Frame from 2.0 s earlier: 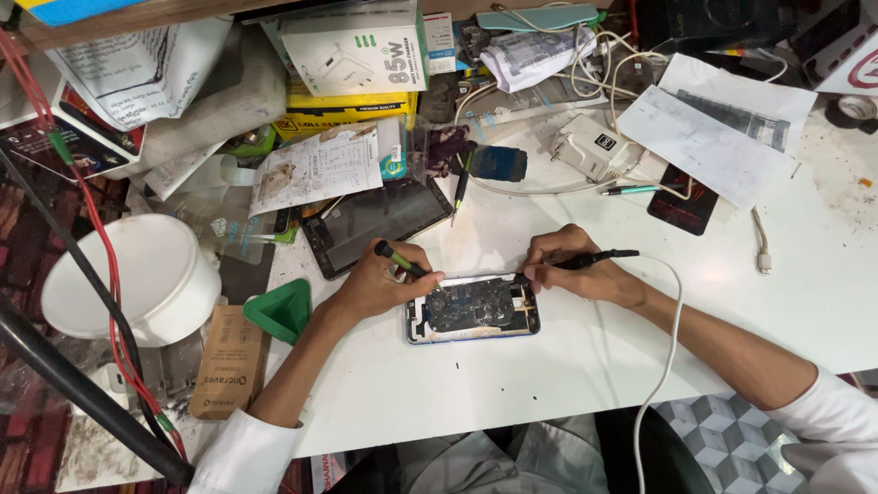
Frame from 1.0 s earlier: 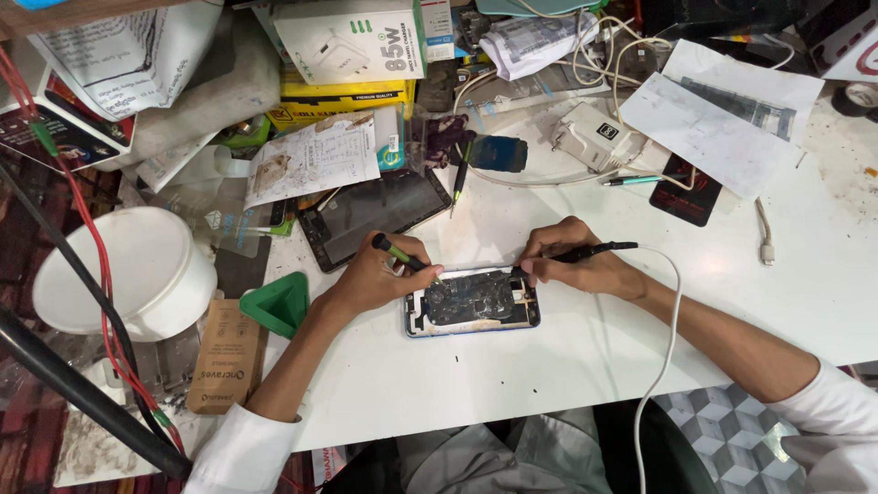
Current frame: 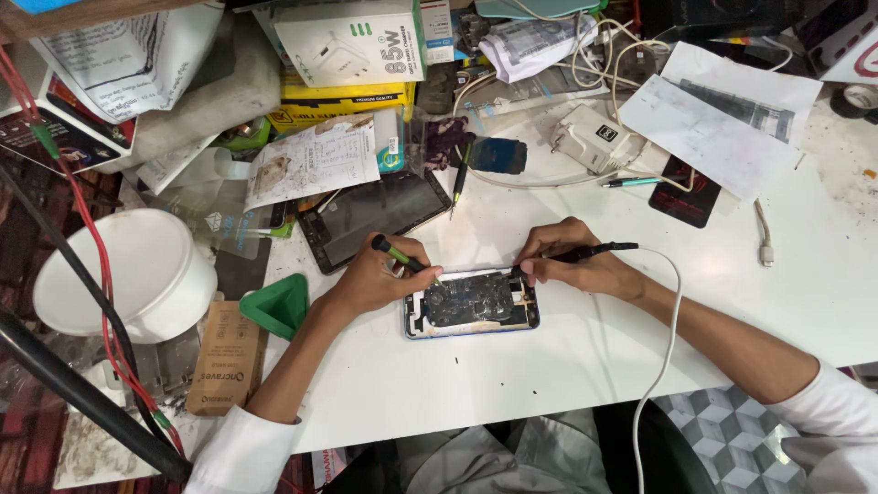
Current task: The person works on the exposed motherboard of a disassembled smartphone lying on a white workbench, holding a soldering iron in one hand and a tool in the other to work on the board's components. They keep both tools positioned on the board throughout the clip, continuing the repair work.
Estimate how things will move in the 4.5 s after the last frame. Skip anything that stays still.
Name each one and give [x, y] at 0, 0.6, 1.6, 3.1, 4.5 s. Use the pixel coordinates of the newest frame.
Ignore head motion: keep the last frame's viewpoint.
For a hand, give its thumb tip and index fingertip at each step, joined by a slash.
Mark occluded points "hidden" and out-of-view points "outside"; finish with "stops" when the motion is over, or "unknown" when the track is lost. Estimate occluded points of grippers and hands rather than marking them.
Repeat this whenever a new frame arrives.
black soldering iron with white cord: [578, 254] [573, 251] [564, 221] [570, 232] [573, 240]
right hand: [527, 267]/[528, 273] [522, 274]/[529, 268] [532, 230]/[532, 242] [529, 243]/[530, 242] [529, 256]/[535, 256]

